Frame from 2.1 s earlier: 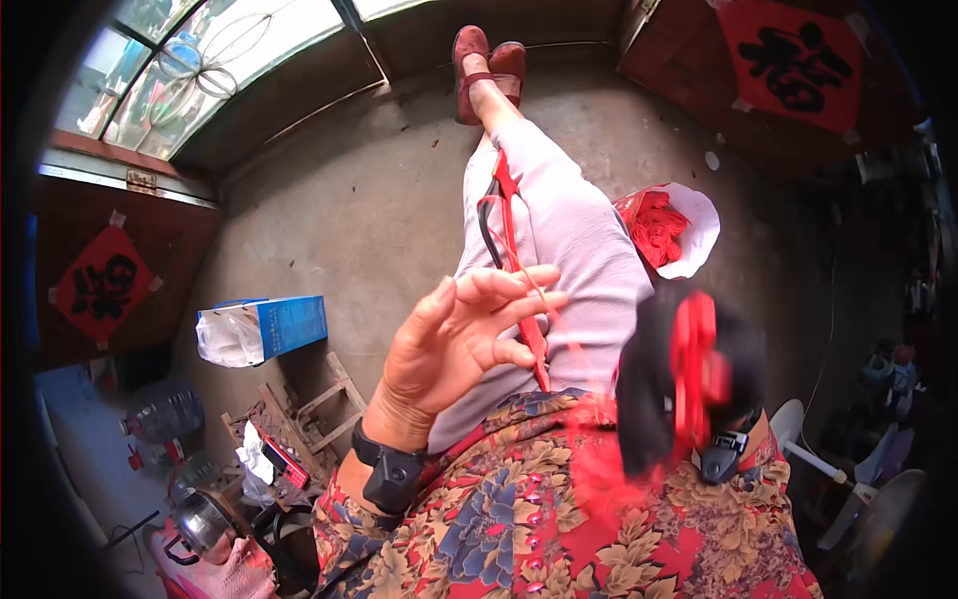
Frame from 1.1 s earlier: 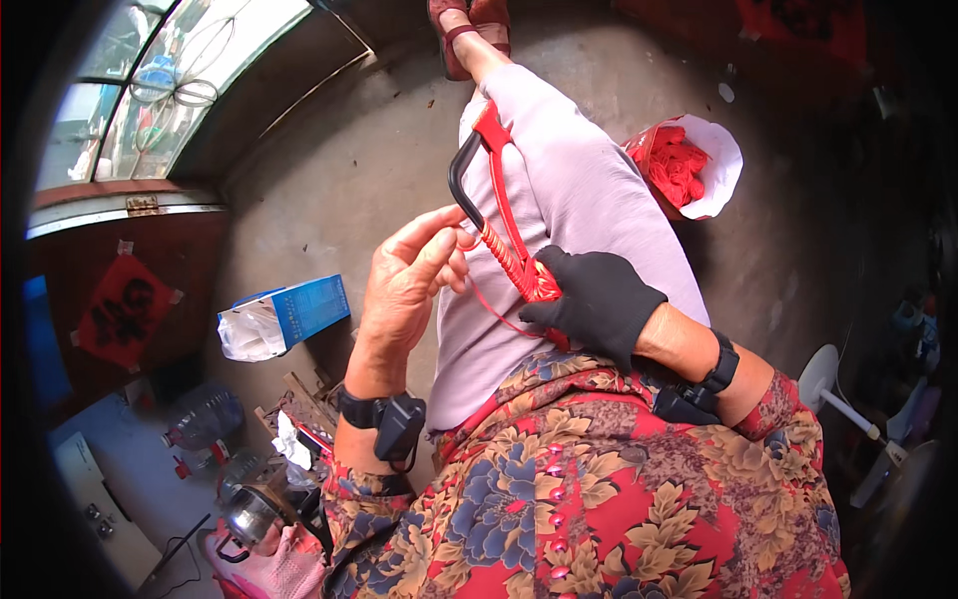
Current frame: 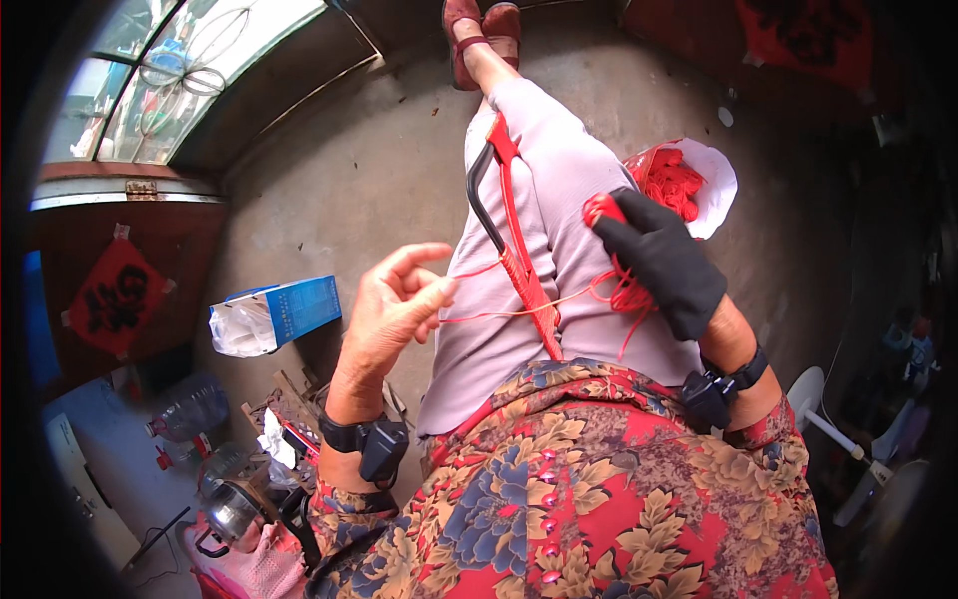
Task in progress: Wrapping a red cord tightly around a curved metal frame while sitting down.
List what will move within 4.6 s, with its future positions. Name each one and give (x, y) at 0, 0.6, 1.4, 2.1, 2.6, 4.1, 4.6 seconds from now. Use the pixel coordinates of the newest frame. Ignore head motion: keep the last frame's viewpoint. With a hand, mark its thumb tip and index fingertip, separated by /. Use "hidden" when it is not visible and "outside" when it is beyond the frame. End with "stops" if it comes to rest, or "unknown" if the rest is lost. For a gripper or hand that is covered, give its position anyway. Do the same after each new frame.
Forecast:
bundle of red cord: (617, 247) (644, 188) (405, 237) (298, 358) (478, 251) (537, 277) (606, 196)
left hand: (458, 280)/(448, 254) (428, 252)/(460, 257) (428, 262)/(420, 242) (312, 372)/(299, 342) (523, 269)/(494, 231) (382, 380)/(411, 365) (350, 329)/(365, 290)
right hand: (595, 229)/(596, 226) (653, 162)/(637, 156) (565, 222)/(564, 168) (467, 288)/(460, 280) (569, 294)/(559, 306) (522, 233)/(505, 248) (601, 163)/(587, 161)

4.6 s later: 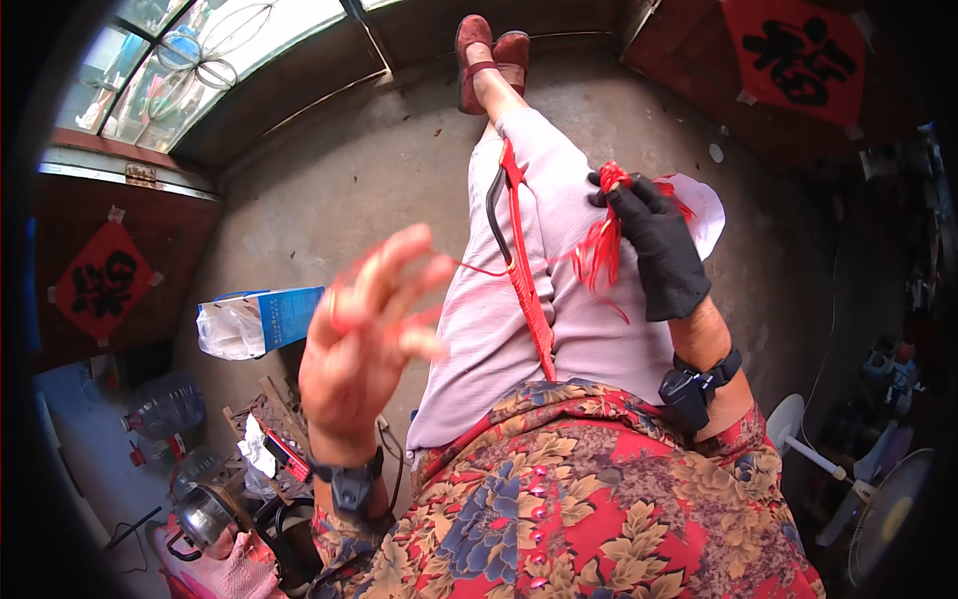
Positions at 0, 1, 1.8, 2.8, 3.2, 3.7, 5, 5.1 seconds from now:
bundle of red cord: (605, 225) (266, 319) (474, 235) (520, 277) (586, 218) (475, 238) (466, 219) (488, 232)
left hand: (367, 332)/(385, 295) (231, 287)/(252, 277) (471, 258)/(479, 242) (412, 375)/(437, 364) (378, 296)/(409, 244) (454, 240)/(463, 227) (457, 245)/(463, 239) (495, 259)/(499, 248)
right hand: (603, 193)/(589, 191) (578, 329)/(569, 329) (522, 247)/(519, 230) (505, 294)/(512, 266) (598, 213)/(578, 185) (537, 225)/(543, 175) (528, 238)/(526, 223) (513, 240)/(508, 231)

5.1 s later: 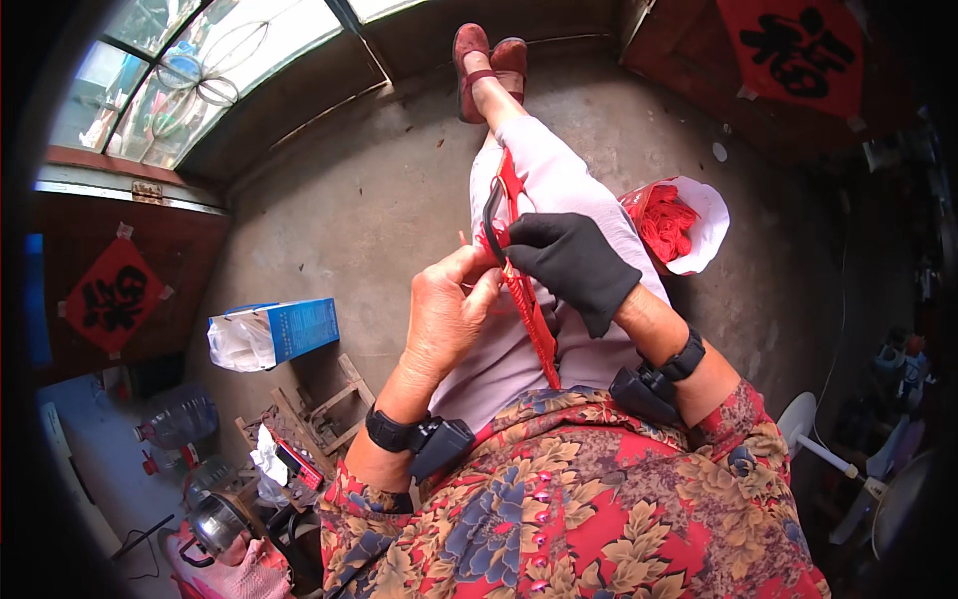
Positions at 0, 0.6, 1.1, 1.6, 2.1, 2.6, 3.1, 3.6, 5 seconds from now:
bundle of red cord: (488, 244) (633, 289) (552, 276) (490, 245) (328, 332) (480, 262) (479, 239) (730, 282) (537, 310)
left hand: (496, 271)/(500, 260) (390, 286)/(448, 274) (430, 346)/(441, 361) (479, 255)/(490, 243) (318, 320)/(318, 303) (518, 286)/(499, 258) (475, 258)/(475, 245) (474, 292)/(541, 274) (479, 278)/(486, 268)
right hand: (513, 252)/(508, 242) (633, 245)/(595, 228) (547, 259)/(532, 248) (530, 234)/(522, 219) (508, 277)/(502, 281) (574, 291)/(570, 300) (512, 247)/(509, 246) (733, 208)/(690, 200) (509, 332)/(530, 289)

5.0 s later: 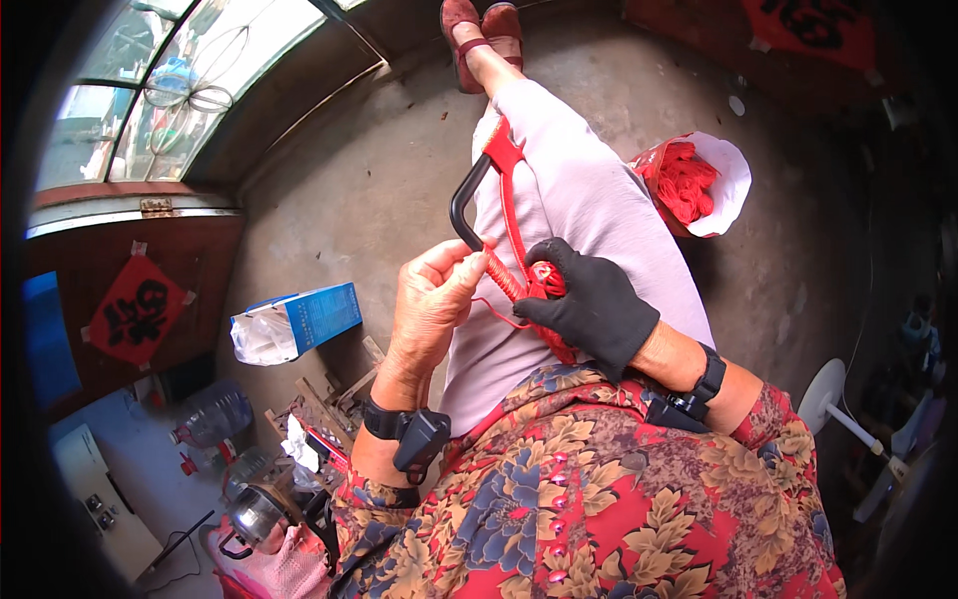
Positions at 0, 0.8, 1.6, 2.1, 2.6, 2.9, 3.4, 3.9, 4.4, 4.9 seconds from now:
bundle of red cord: (548, 285) (533, 320) (546, 296) (655, 183) (564, 207) (501, 259) (372, 389) (479, 297) (475, 230) (542, 222)
curved black metal frame partly wrapped in red: (498, 232) (473, 230) (472, 262) (505, 280) (505, 280) (505, 280) (505, 280) (505, 280) (513, 236) (507, 244)
left hand: (483, 256)/(492, 244) (497, 319)/(496, 310) (485, 334)/(500, 340) (434, 360)/(464, 354) (532, 267)/(528, 225) (484, 269)/(493, 254) (381, 404)/(387, 358) (538, 288)/(509, 255) (482, 258)/(482, 240) (500, 272)/(491, 241)
right hand: (520, 309)/(540, 263) (520, 331)/(529, 308) (523, 304)/(537, 282) (682, 153)/(659, 134) (552, 218)/(554, 180) (607, 236)/(610, 175) (531, 397)/(523, 381) (607, 384)/(603, 388) (549, 269)/(543, 252) (548, 213)/(538, 198)

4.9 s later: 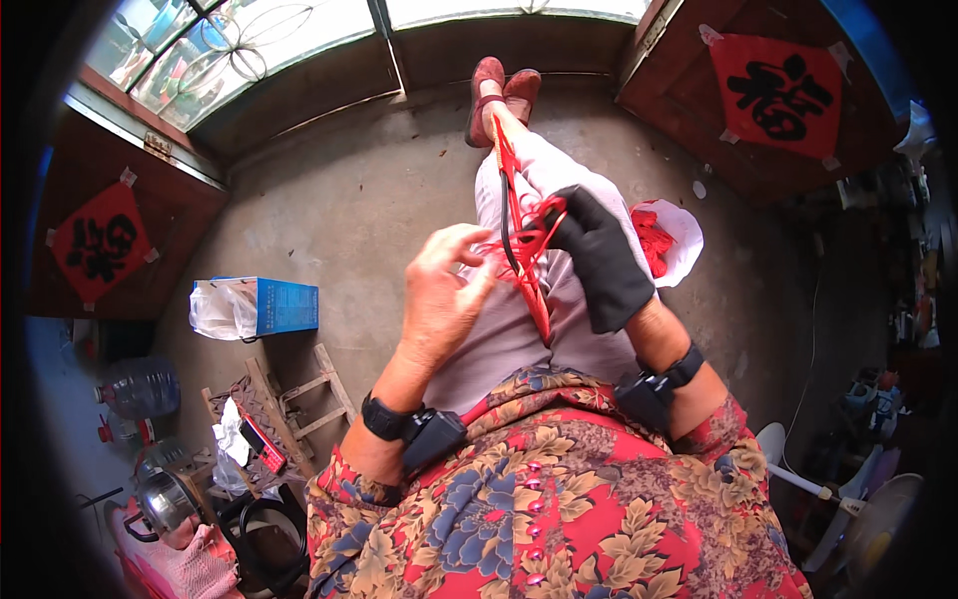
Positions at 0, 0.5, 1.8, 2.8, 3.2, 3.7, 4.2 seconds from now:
bundle of red cord: (536, 229) (785, 294) (516, 243) (469, 280) (431, 238) (542, 219) (612, 302)
left hand: (493, 266)/(491, 239) (518, 330)/(581, 333) (504, 259)/(504, 232) (501, 293)/(491, 277) (423, 243)/(424, 226) (479, 264)/(477, 244) (417, 294)/(469, 296)
right hand: (544, 222)/(536, 211) (831, 240)/(796, 185) (526, 234)/(528, 207) (548, 347)/(541, 340) (592, 216)/(578, 193) (556, 226)/(550, 220) (599, 280)/(575, 293)

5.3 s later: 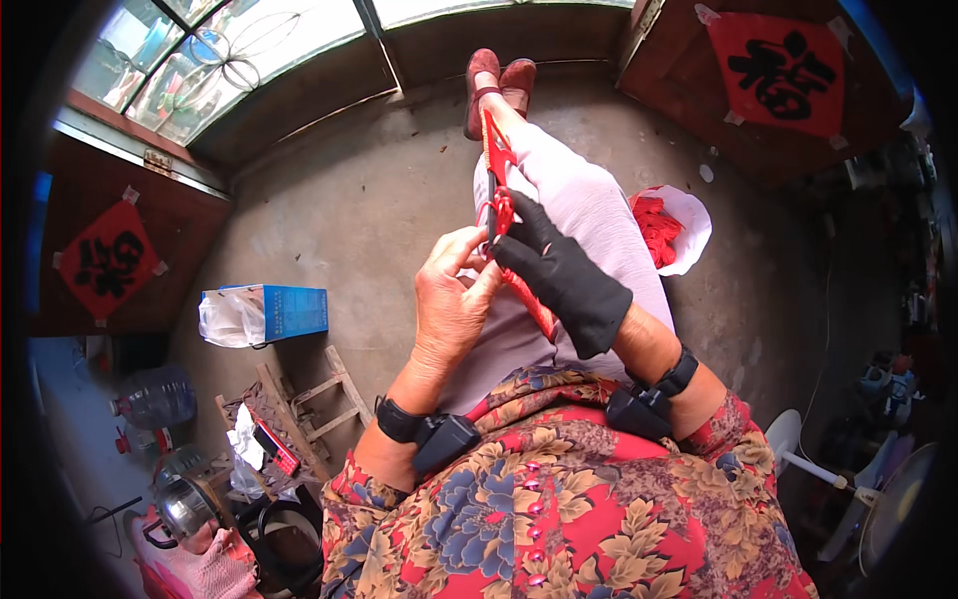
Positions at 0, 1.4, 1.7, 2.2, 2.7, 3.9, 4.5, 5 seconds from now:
bundle of red cord: (503, 222) (482, 271) (413, 236) (336, 180) (487, 231) (489, 242) (752, 388) (508, 282)
left hand: (499, 259)/(489, 230) (506, 279)/(497, 261) (428, 251)/(432, 228) (347, 208)/(352, 164) (487, 258)/(486, 246) (501, 263)/(497, 253) (450, 278)/(533, 302) (454, 357)/(461, 366)
right hand: (499, 241)/(502, 196) (575, 284)/(573, 294) (552, 240)/(549, 230) (494, 323)/(473, 281) (533, 222)/(528, 212) (517, 249)/(515, 249) (665, 343)/(657, 294) (492, 302)/(510, 278)

